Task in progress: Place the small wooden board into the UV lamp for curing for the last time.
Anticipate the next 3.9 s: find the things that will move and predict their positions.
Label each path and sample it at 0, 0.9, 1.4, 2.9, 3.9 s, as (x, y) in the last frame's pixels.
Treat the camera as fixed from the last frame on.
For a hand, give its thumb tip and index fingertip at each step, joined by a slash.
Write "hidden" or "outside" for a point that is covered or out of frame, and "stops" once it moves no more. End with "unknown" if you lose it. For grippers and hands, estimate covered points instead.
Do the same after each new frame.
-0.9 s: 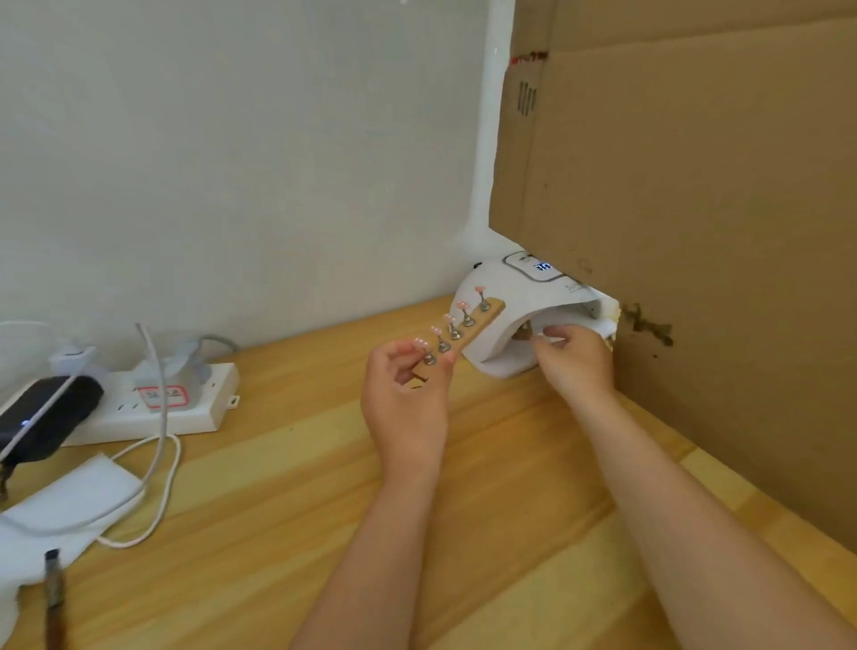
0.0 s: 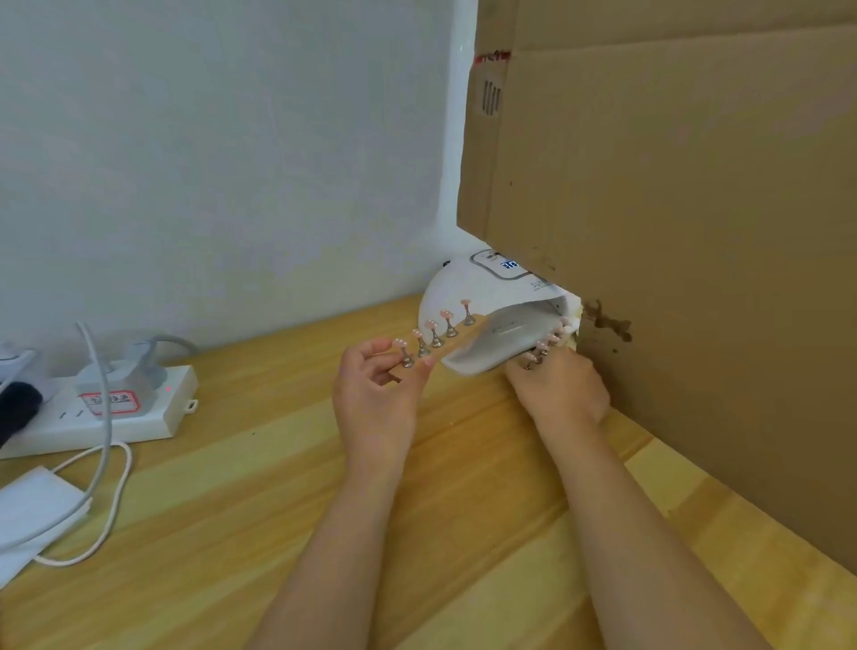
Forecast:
small wooden board with nail tips on metal stands: (443, 346) (450, 346) (474, 365) hidden (506, 320)
small wooden board with nail tips on metal stands: (545, 350) (565, 330) stops
left hand: (434, 349)/(399, 340) (444, 349)/(406, 335) (465, 368)/(430, 346) (432, 373)/(415, 341) (418, 375)/(417, 347)
right hand: (520, 361)/(534, 382) (550, 343)/(541, 355) (510, 343)/(513, 359) (524, 349)/(509, 343) (503, 259)/(493, 257)

